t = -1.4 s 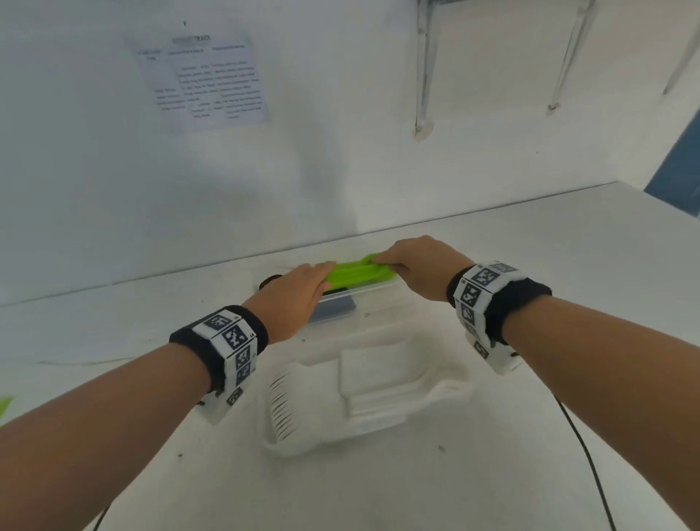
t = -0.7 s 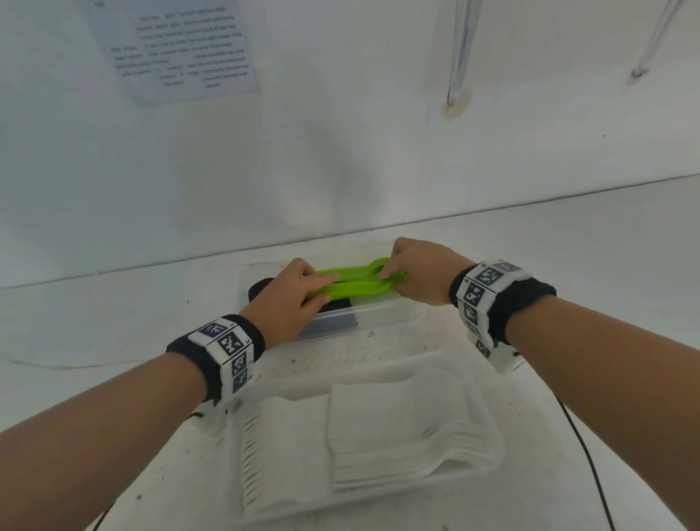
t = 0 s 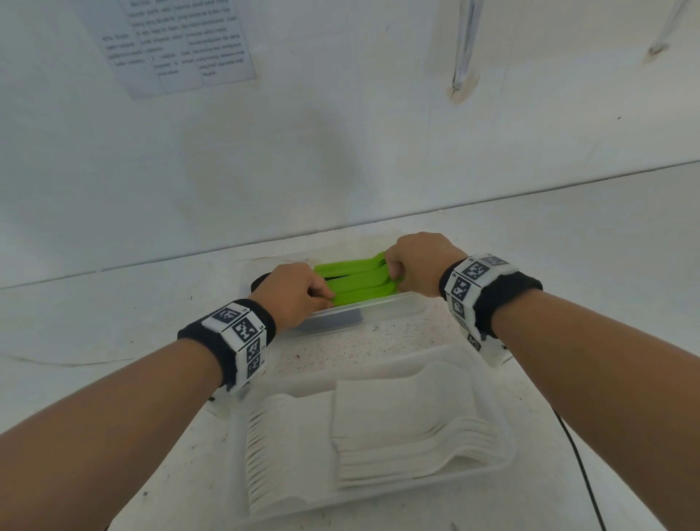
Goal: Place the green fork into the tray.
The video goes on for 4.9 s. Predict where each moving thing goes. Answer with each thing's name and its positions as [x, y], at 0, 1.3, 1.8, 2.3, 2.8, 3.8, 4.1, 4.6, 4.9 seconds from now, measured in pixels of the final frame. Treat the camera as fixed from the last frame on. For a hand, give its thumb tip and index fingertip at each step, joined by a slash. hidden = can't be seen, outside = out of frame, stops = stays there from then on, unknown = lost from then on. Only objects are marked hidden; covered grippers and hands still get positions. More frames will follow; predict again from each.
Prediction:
stack of green plastic cutlery: [359, 287] [339, 294] hidden hidden hidden hidden hidden hidden hidden
left hand: [332, 300]/[333, 296] [223, 293]/[191, 269] outside outside outside outside outside outside outside
right hand: [402, 279]/[396, 278] [238, 244]/[275, 225] outside outside outside outside outside outside outside

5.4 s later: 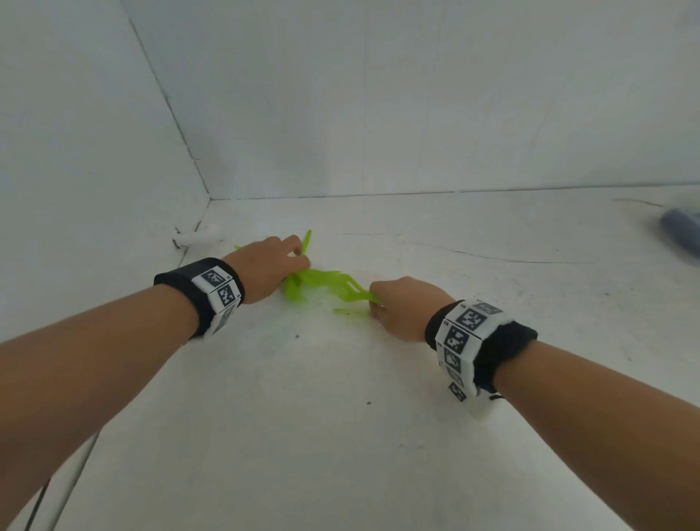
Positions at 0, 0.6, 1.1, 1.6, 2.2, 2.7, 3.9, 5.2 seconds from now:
bunch of green plastic forks: [323, 282] [432, 234] [569, 264] [679, 274] [686, 270] [660, 257] [577, 253] [548, 255]
left hand: [272, 268]/[305, 263] [405, 244]/[394, 254] [557, 277]/[563, 280] [670, 285]/[669, 295] [654, 285]/[659, 287] [605, 248]/[594, 272] [573, 263]/[569, 259] [567, 226]/[540, 235]
right hand: [375, 302]/[379, 305] [470, 255]/[475, 245] [572, 265]/[562, 271] [668, 264]/[646, 271] [675, 254]/[659, 262] [638, 240]/[622, 242] [576, 235]/[555, 245] [569, 256]/[553, 221]

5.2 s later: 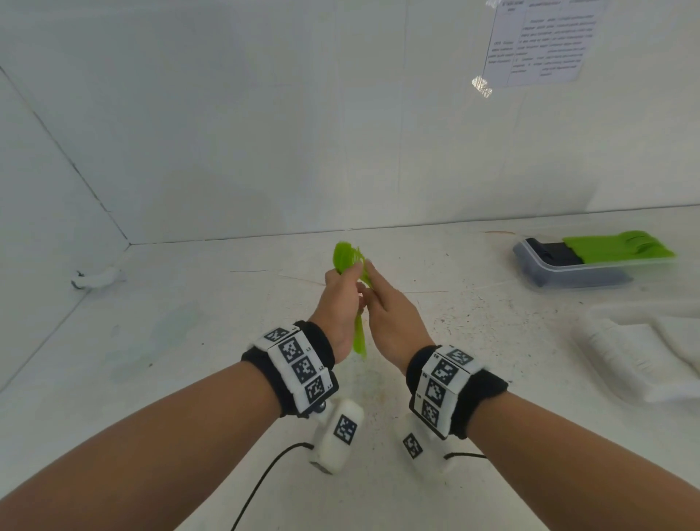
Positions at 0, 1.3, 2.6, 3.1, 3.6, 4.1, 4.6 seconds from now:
bunch of green plastic forks: [353, 287] [338, 293] [413, 314] [581, 287] [672, 257] [656, 244] [640, 252]
left hand: [361, 262]/[358, 270] [336, 267]/[352, 260] [390, 322]/[399, 313] [569, 291]/[568, 275] [654, 266]/[647, 258] [638, 249]/[632, 242] [622, 262]/[620, 262]
right hand: [368, 287]/[361, 257] [345, 289]/[344, 271] [437, 309]/[427, 305] [616, 283]/[588, 275] outside/[683, 249] [696, 239]/[674, 236] [674, 254]/[662, 255]

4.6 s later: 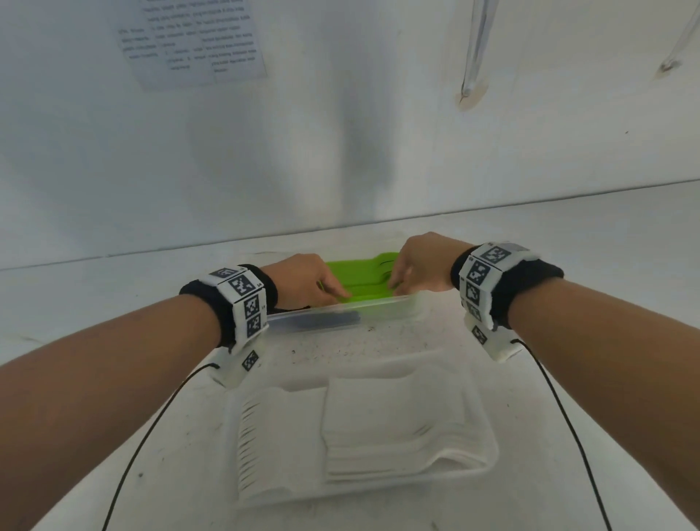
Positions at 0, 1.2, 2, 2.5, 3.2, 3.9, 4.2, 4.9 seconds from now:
clear lidded box of white cutlery: [361, 429] [361, 429] [343, 399] [330, 367] [343, 507] [345, 479] [347, 509] [346, 487]
left hand: [340, 302]/[349, 298] [262, 333]/[253, 316] [232, 408]/[228, 418] [223, 372]/[222, 382] [196, 517]/outside [225, 421]/[224, 419] [176, 325]/[178, 329] [235, 491]/[211, 435]
right hand: [393, 291]/[390, 289] [417, 313]/[439, 288] [461, 371]/[458, 370] [436, 337]/[438, 337] [461, 448]/[454, 444] [443, 403]/[440, 404] [460, 307]/[452, 307] [439, 430]/[432, 422]

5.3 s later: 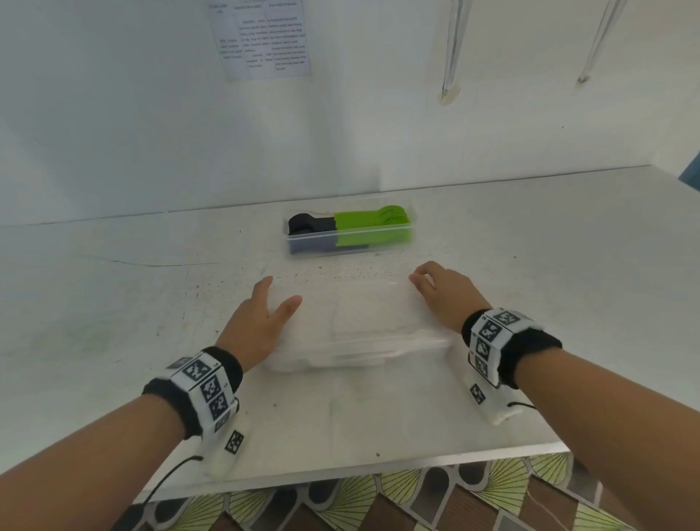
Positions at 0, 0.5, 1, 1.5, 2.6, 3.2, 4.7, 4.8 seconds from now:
clear lidded box of white cutlery: [357, 326] [350, 303] [352, 303] [352, 303] [140, 280] [111, 242] [117, 242] [117, 242]
left hand: [297, 297]/[272, 278] [284, 264]/[283, 279] [286, 264]/[282, 281] [286, 264]/[267, 286] [81, 269]/[71, 262] [56, 232]/[47, 229] [309, 223]/[294, 223] [298, 229]/[285, 224]
right hand: [417, 274]/[417, 278] [410, 252]/[414, 270] [414, 252]/[422, 263] [417, 264]/[431, 265] [192, 258]/[228, 245] [149, 227]/[183, 217] [394, 202]/[420, 205] [406, 211]/[425, 213]

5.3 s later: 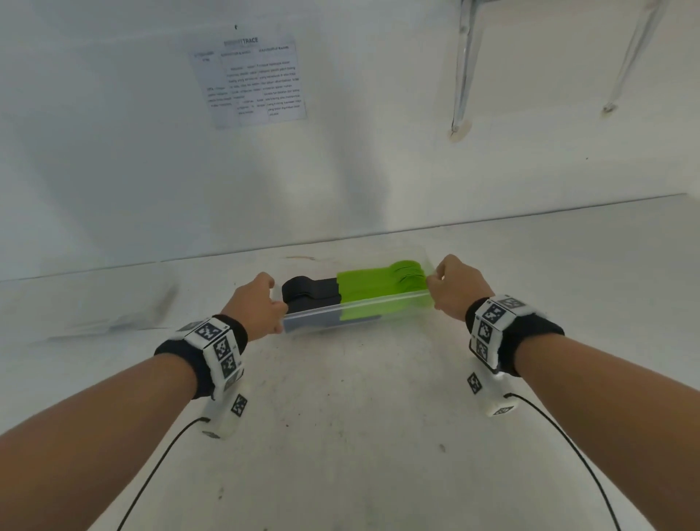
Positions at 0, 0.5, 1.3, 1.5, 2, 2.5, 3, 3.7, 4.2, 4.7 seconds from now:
clear lidded box of green and black cutlery: [355, 296] [367, 346] [367, 350] [367, 347] [366, 343] stops
left hand: [280, 304]/[273, 286] [272, 328]/[273, 332] [280, 234]/[277, 238] [278, 219]/[280, 222] [302, 309]/[300, 310] [305, 301]/[300, 311] [309, 301]/[306, 310] [307, 299]/[298, 310] [300, 297]/[288, 326] [301, 299]/[285, 313]
right hand: [433, 277]/[440, 280] [463, 320]/[463, 335] [432, 225]/[432, 228] [442, 206]/[437, 208] [427, 297]/[423, 297] [422, 286]/[428, 295] [435, 290]/[426, 297] [434, 289]/[434, 295] [431, 285]/[440, 307] [439, 281]/[445, 306]

